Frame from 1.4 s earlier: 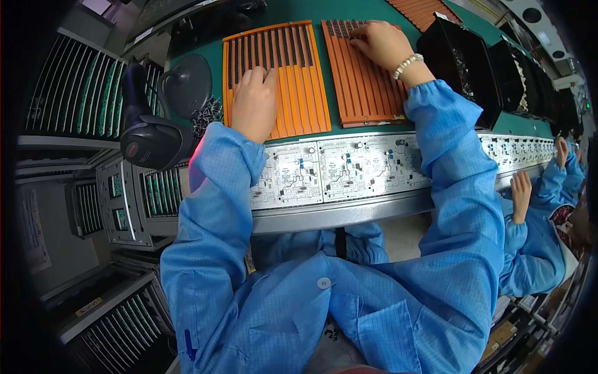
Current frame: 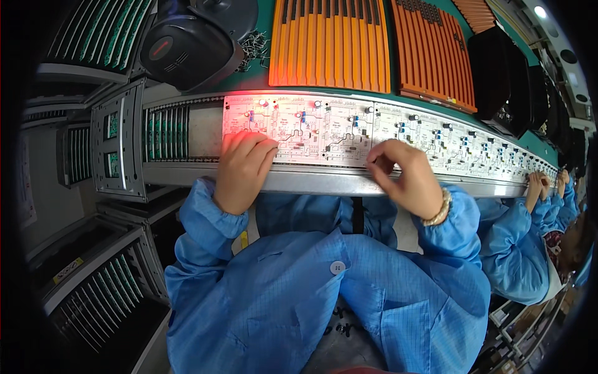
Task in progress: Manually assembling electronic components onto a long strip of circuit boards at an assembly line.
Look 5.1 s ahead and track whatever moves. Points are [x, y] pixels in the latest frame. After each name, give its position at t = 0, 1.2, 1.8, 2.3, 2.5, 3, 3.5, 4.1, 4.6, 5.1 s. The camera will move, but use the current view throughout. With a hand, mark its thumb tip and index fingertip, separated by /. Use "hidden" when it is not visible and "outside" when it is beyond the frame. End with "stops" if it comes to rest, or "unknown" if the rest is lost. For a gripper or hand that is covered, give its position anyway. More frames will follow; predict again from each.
left hand: [273, 153]/[273, 146] [271, 156]/[275, 147] [279, 167]/[282, 146] [284, 166]/[284, 146] [286, 170]/[286, 146] [287, 169]/[288, 147] [278, 164]/[281, 148] [279, 152]/[282, 140] [307, 38]/[311, 30] [306, 29]/[313, 17]
right hand: [377, 169]/[373, 160] [339, 192]/[336, 182] [340, 187]/[335, 175] [324, 137]/[325, 125] [323, 138]/[326, 125] [322, 135]/[326, 125] [305, 154]/[315, 136] [431, 83]/[430, 71] [427, 33]/[422, 25] [430, 32]/[427, 26]

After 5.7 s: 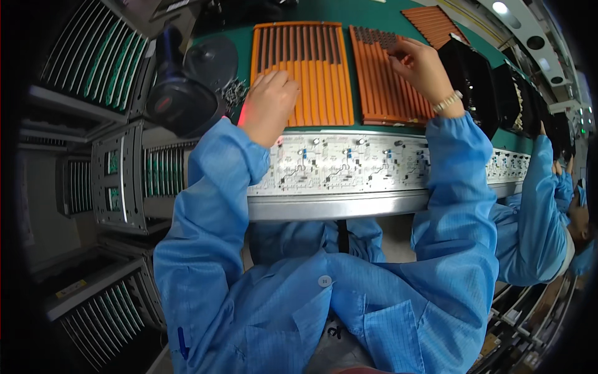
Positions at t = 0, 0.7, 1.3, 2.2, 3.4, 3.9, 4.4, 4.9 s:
left hand: [292, 97]/[294, 91] [241, 186]/[239, 180] [246, 207]/[247, 187] [246, 190]/[251, 175] [273, 174]/[277, 167] [277, 179]/[281, 167] [270, 184]/[281, 162] [254, 175]/[264, 155]
right hand: [395, 61]/[391, 53] [320, 219]/[314, 210] [278, 173]/[277, 161] [291, 173]/[285, 157] [312, 165]/[291, 162] [316, 168]/[297, 164] [437, 90]/[422, 67] [447, 106]/[447, 105]

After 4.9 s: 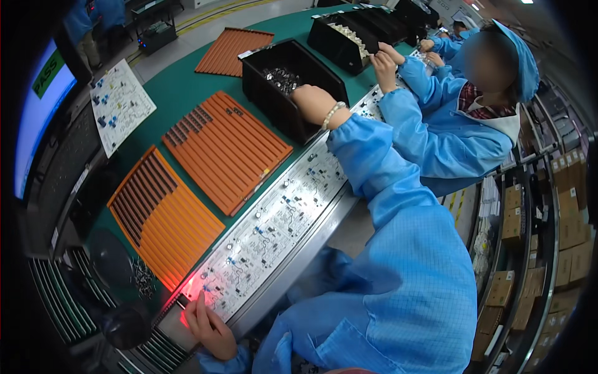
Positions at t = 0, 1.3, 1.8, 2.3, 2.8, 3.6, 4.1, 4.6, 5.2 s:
small metal clip component: hidden hidden hidden [252, 278] [246, 278] [235, 278] [239, 279] [244, 286] hidden
left hand: [207, 311]/[198, 293] [238, 284]/[242, 271] [230, 274]/[243, 260] [247, 281]/[251, 266] [230, 283]/[232, 274] [230, 286]/[235, 279] [232, 286]/[235, 280] [237, 292]/[242, 288] [250, 286]/[256, 283]
right hand: [294, 109]/[294, 107] [279, 136]/[266, 127] [259, 289]/[250, 287] [266, 268]/[258, 265] [263, 245]/[259, 242] [271, 210]/[268, 207] [278, 218]/[277, 215] [277, 215]/[281, 209] [271, 273]/[261, 267]

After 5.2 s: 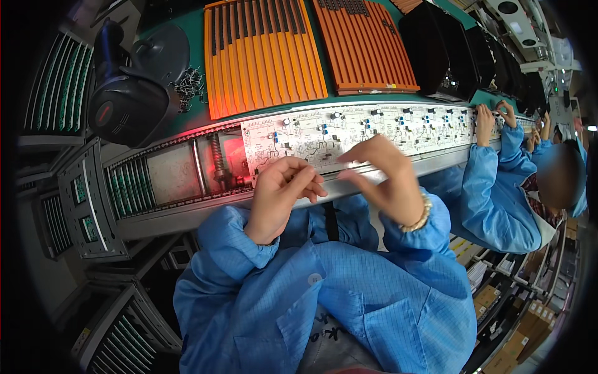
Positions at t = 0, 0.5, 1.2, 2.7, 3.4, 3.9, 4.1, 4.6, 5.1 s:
left hand: [308, 170]/[314, 173] [297, 165]/[316, 159] [288, 176]/[311, 168] [282, 199]/[295, 186] [275, 214]/[283, 199] [278, 217]/[284, 204] [282, 217]/[289, 206] [281, 199]/[300, 191] [285, 191]/[311, 180]
right hand: [348, 171]/[347, 157] [346, 153]/[334, 143] [333, 135]/[319, 130] [292, 141]/[277, 142] [292, 145]/[285, 144] [293, 142]/[282, 145] [295, 144]/[283, 147] [309, 153]/[292, 153] [388, 132]/[373, 127]

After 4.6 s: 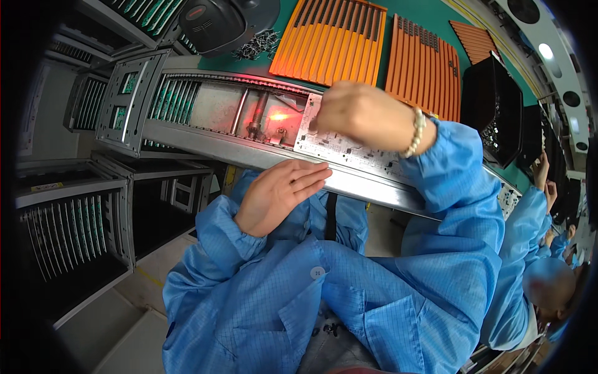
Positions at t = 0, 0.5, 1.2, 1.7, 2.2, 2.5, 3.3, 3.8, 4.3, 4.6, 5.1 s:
white circuit board panel: hidden hidden hidden [116, 223] [222, 108] [210, 87] [259, 81] [261, 79] [248, 82] [272, 85] [294, 87]
left hand: [290, 163]/[310, 165] [295, 148]/[322, 152] [41, 237]/[37, 237] [86, 275]/[80, 266] [169, 99]/[173, 90] [144, 100]/[154, 93] [181, 76]/[192, 69] [185, 72]/[197, 66] unknown
right hand: [333, 133]/[318, 127] [410, 145]/[397, 130] [486, 122]/[486, 120] [422, 157]/[423, 142] [257, 108]/[251, 106] [240, 80]/[235, 78] [293, 81]/[288, 76] [293, 70]/[287, 64] [279, 67]/[280, 57] [314, 80]/[317, 68] [346, 94]/[350, 86]

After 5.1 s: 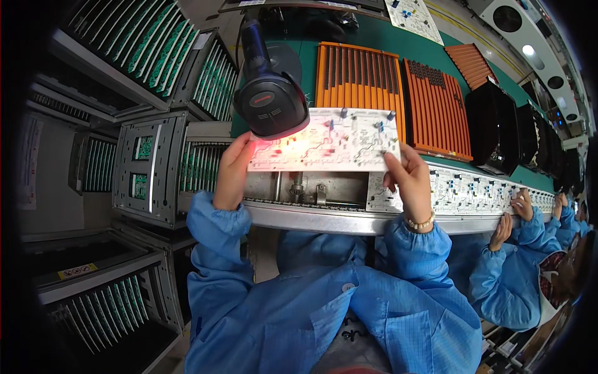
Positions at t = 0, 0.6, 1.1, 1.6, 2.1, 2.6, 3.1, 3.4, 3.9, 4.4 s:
white circuit board panel: [323, 140] [290, 173] [290, 176] [304, 175] [321, 179] stops
left hand: [254, 141]/[263, 132] [239, 169]/[235, 165] [238, 171]/[236, 169] [261, 177]/[251, 168] [379, 94]/[381, 86] [377, 106]/[382, 98] [386, 117]/[383, 112] [341, 194]/[341, 189] [337, 199]/[339, 193] [336, 216]/[337, 201]
right hand: [390, 153]/[387, 141] [344, 193]/[353, 188] [346, 199]/[354, 188] [431, 198]/[438, 176] [433, 89]/[429, 78] [429, 95]/[427, 89] [432, 93]/[431, 87] [431, 133]/[431, 121] [401, 193]/[401, 182] [372, 187]/[374, 179]

